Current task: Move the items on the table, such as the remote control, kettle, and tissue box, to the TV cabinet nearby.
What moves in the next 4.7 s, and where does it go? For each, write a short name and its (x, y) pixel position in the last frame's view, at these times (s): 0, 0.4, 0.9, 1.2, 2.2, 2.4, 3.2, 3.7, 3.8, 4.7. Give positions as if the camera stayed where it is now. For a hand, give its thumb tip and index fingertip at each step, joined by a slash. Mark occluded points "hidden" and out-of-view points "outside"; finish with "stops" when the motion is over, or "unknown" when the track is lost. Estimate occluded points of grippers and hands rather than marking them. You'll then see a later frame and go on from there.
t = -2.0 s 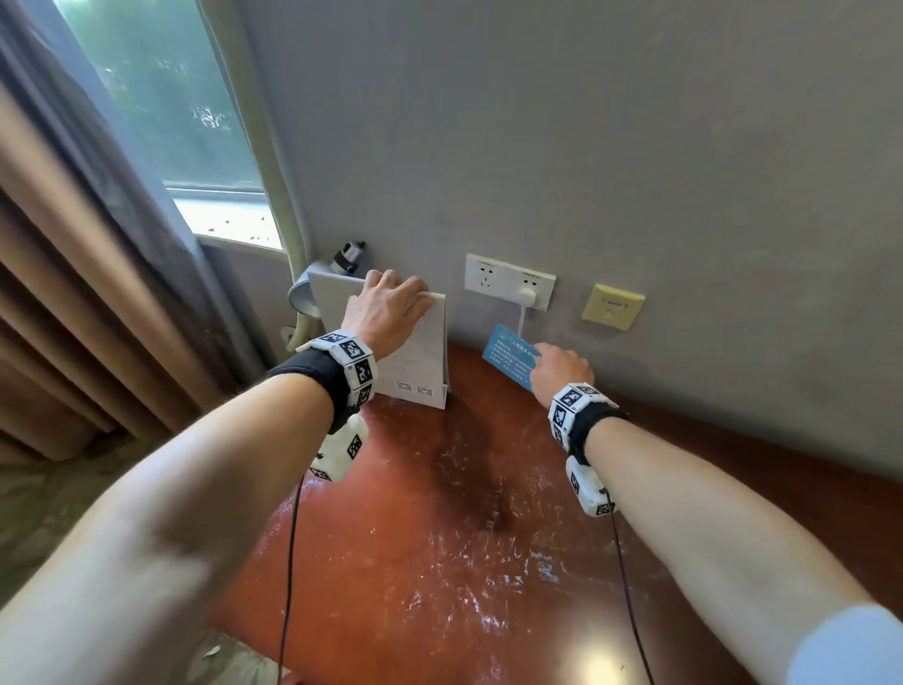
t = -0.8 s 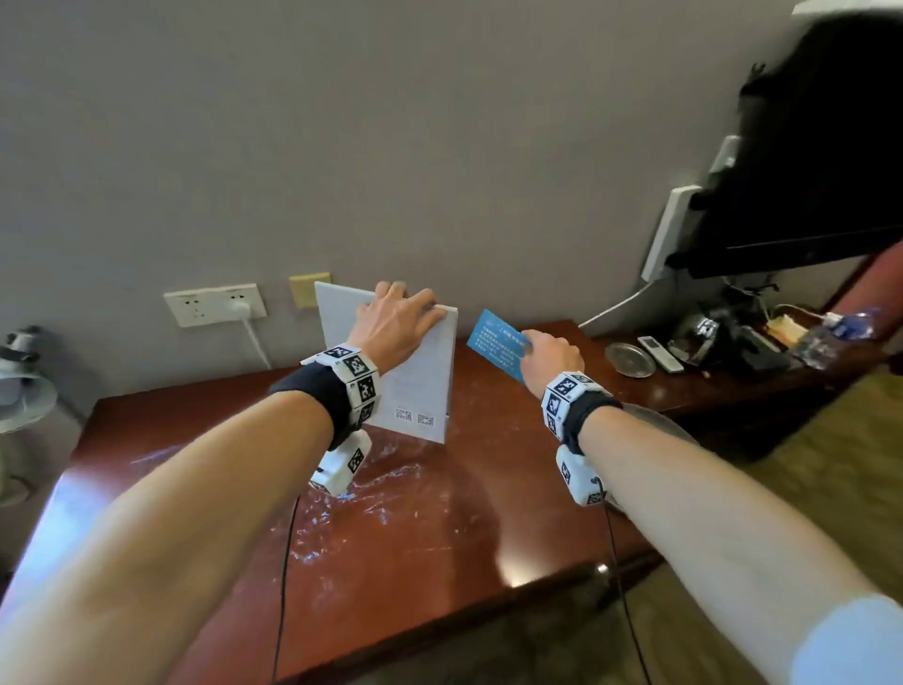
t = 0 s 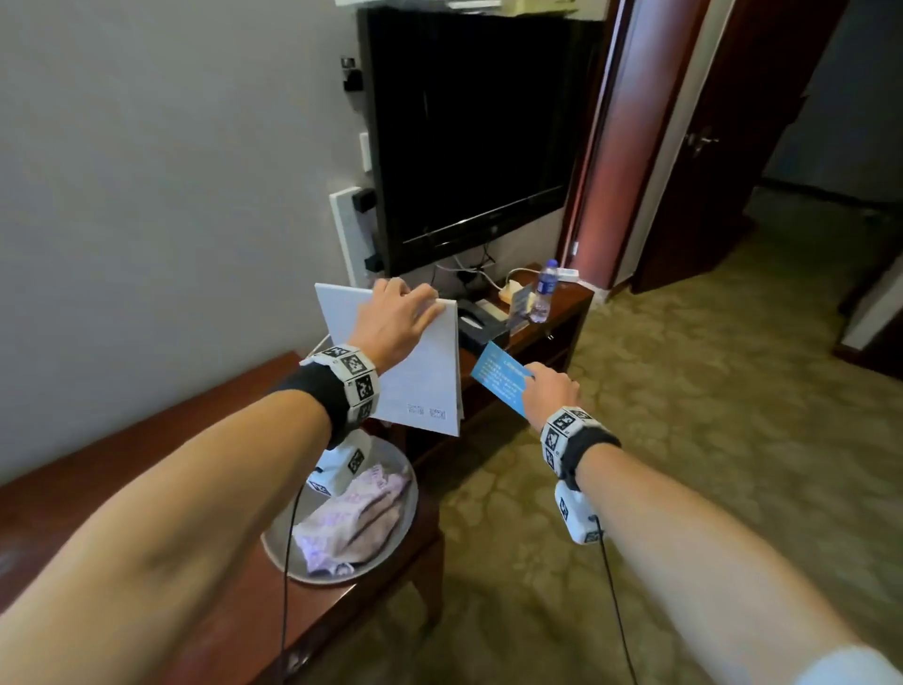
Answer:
white folded display stand: (399, 360) (510, 322) (591, 278) (612, 250) (562, 248) (564, 247) (559, 249) stops
small blue sign card: (504, 379) (581, 336) (643, 280) (661, 254) (594, 247) (586, 244) (584, 252) (582, 252) (582, 254) (573, 281)
left hand: (439, 305)/(430, 300) (551, 272)/(543, 271) (629, 235)/(622, 238) (646, 211)/(636, 214) (584, 218)/(579, 222) (588, 215)/(581, 221) (583, 226)/(569, 218) (585, 243)/(559, 227) (588, 249)/(560, 234) (580, 286)/(554, 283)
right hand: (534, 379)/(525, 373) (603, 338)/(594, 334) (661, 282)/(653, 282) (676, 258)/(666, 258) (607, 245)/(597, 246) (598, 241)/(589, 243) (595, 247)/(588, 250) (591, 247)/(584, 250) (592, 248)/(584, 251) (581, 277)/(575, 277)

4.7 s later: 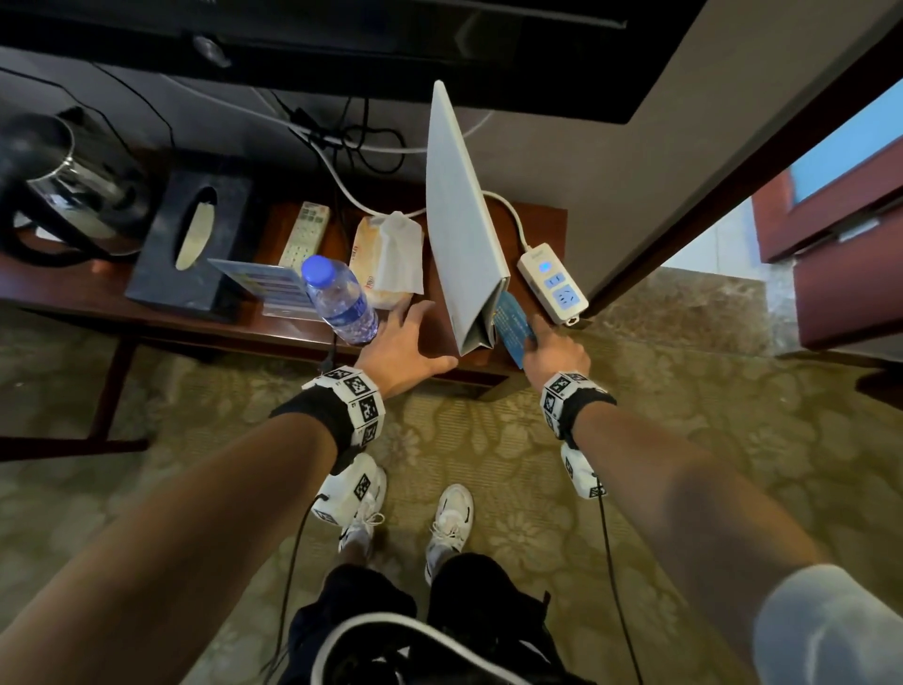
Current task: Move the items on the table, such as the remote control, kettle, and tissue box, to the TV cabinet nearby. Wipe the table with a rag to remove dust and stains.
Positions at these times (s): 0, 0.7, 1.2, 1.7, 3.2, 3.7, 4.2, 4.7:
small blue sign card: (515, 329) (511, 347) (511, 347) (511, 347) hidden hidden hidden hidden
left hand: (453, 361)/(430, 302) (399, 383)/(399, 345) (174, 441)/(175, 395) outside outside outside outside outside
right hand: (528, 339)/(535, 324) (475, 400)/(502, 382) (301, 435)/(324, 401) outside outside outside outside outside

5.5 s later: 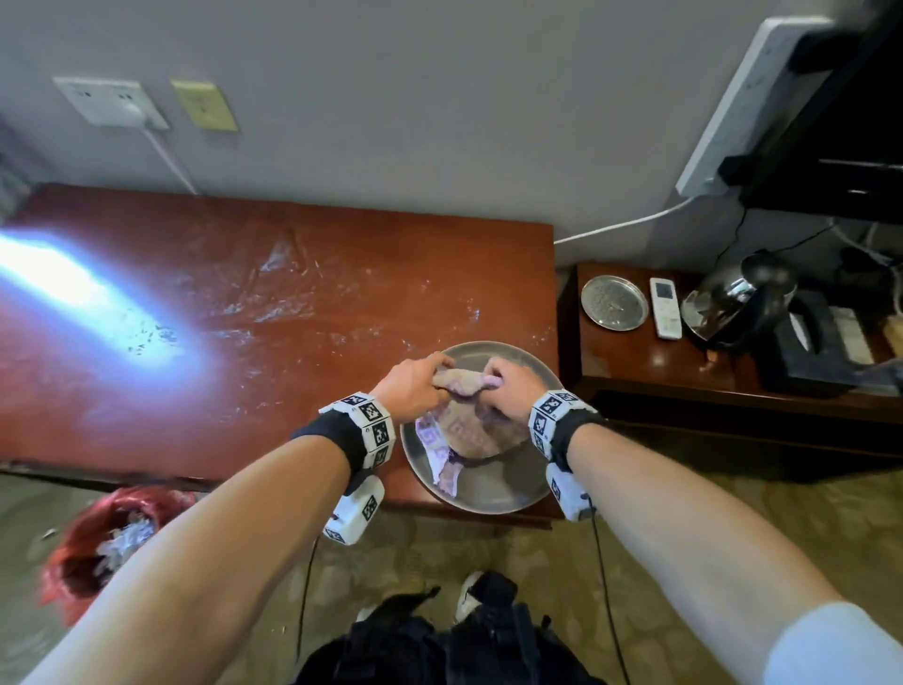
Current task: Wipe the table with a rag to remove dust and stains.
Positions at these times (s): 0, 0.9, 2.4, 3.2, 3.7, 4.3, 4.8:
pink and purple rag: (463, 419) (370, 280) (507, 290) (509, 287) (467, 282) (502, 295) (491, 254)
left hand: (442, 396)/(451, 372) (353, 250)/(361, 258) (374, 340)/(371, 289) (377, 340)/(371, 290) (376, 340)/(372, 290) (376, 340)/(371, 291) (374, 327)/(361, 269)
right hand: (486, 398)/(489, 391) (391, 252)/(410, 261) (482, 292)/(492, 278) (483, 281)/(490, 270) (449, 279)/(446, 263) (479, 292)/(488, 272) (471, 255)/(473, 231)

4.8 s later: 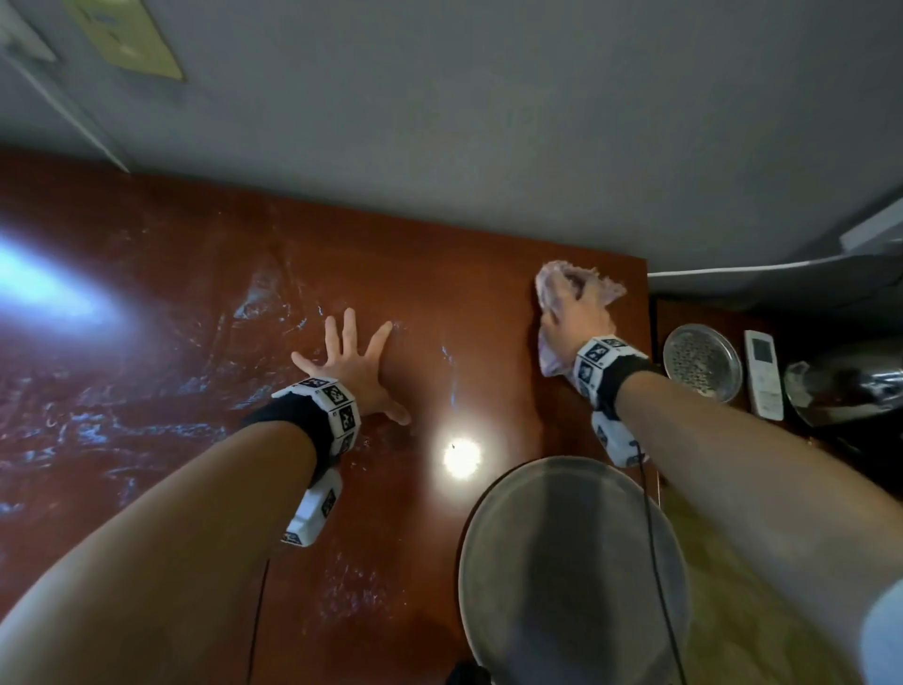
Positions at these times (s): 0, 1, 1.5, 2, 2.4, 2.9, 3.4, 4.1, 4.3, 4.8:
pink and purple rag: (571, 308) (616, 275) (496, 272) (560, 266) (521, 279) (349, 322) (520, 349) (375, 288) (426, 283) (362, 242)
left hand: (412, 424)/(388, 322) (412, 424)/(389, 324) (411, 423)/(388, 323) (411, 423)/(387, 323) (391, 418)/(361, 318) (285, 418)/(264, 317) (282, 420)/(263, 317) (208, 399)/(191, 291) (211, 396)/(197, 291) (196, 368)/(185, 272)
right hand: (547, 312)/(550, 273) (594, 269)/(602, 258) (466, 282)/(458, 254) (542, 269)/(544, 245) (488, 286)/(491, 258) (324, 340)/(319, 300) (503, 356)/(512, 310) (361, 292)/(361, 244) (395, 297)/(403, 257) (347, 259)/(335, 218)

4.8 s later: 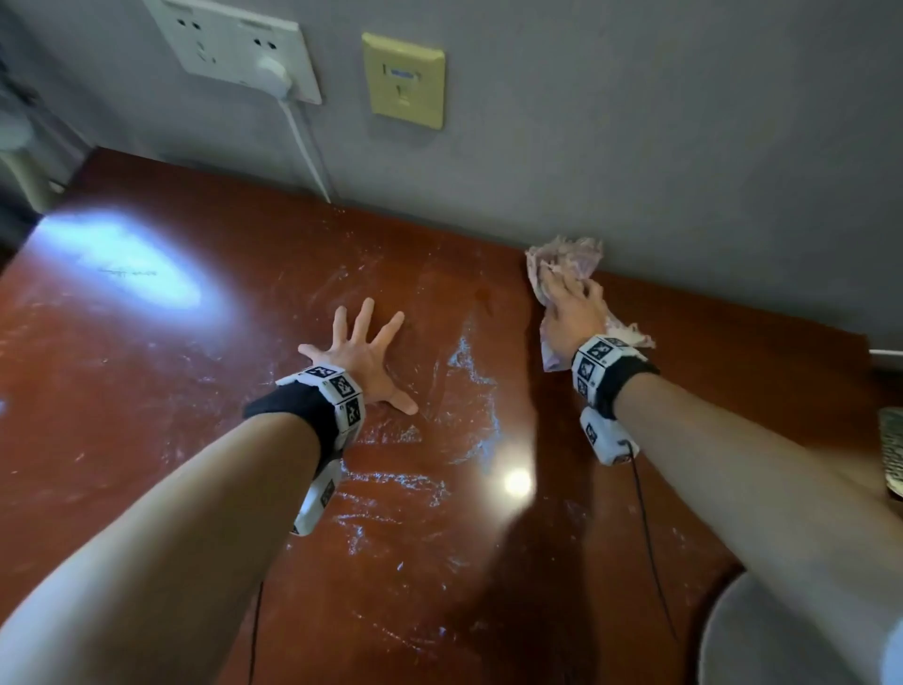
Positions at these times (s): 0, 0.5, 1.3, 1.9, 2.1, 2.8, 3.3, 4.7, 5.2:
pink and purple rag: (570, 297) (469, 345) (542, 317) (492, 313) (614, 300) (493, 263) (470, 291) (300, 287) (355, 230)
left hand: (417, 417)/(401, 315) (416, 415)/(401, 314) (417, 417)/(402, 314) (418, 417)/(404, 316) (418, 417)/(400, 314) (350, 409)/(327, 308) (351, 409)/(326, 308) (262, 394)/(232, 298) (262, 394)/(232, 297)
right hand: (553, 312)/(542, 269) (477, 383)/(430, 353) (532, 340)/(517, 298) (480, 337)/(460, 299) (572, 309)/(586, 266) (461, 274)/(457, 238) (472, 320)/(446, 274) (302, 323)/(265, 295) (345, 248)/(313, 210)

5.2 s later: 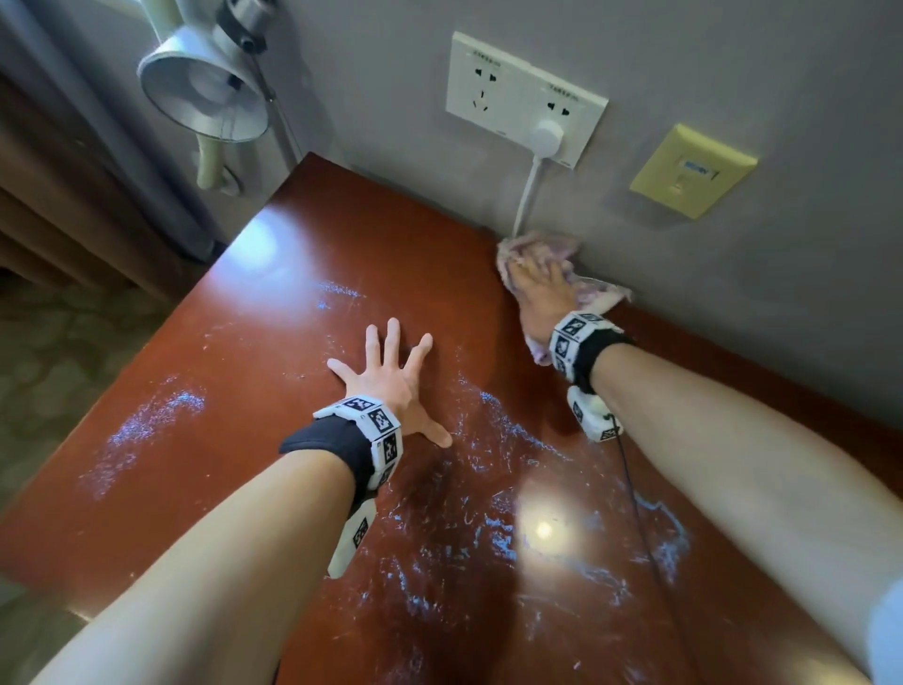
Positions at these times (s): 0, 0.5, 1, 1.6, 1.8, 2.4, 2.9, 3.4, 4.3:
pink and purple rag: (546, 287) (558, 297) (595, 339) (728, 524) (639, 498) outside (669, 520) (744, 530) (671, 439)
left hand: (452, 445)/(426, 334) (451, 446)/(427, 334) (453, 444)/(435, 335) (545, 552)/(563, 432) (542, 576)/(567, 450) (595, 617)/(634, 490) (480, 557)/(506, 432) (454, 553)/(470, 422) (459, 551)/(470, 423)
right hand: (532, 303)/(506, 257) (549, 313)/(525, 276) (600, 357)/(569, 312) (663, 565)/(702, 480) (608, 522)/(615, 458) (902, 677)/outside (626, 546)/(640, 479) (708, 520)/(758, 486) (631, 438)/(635, 400)

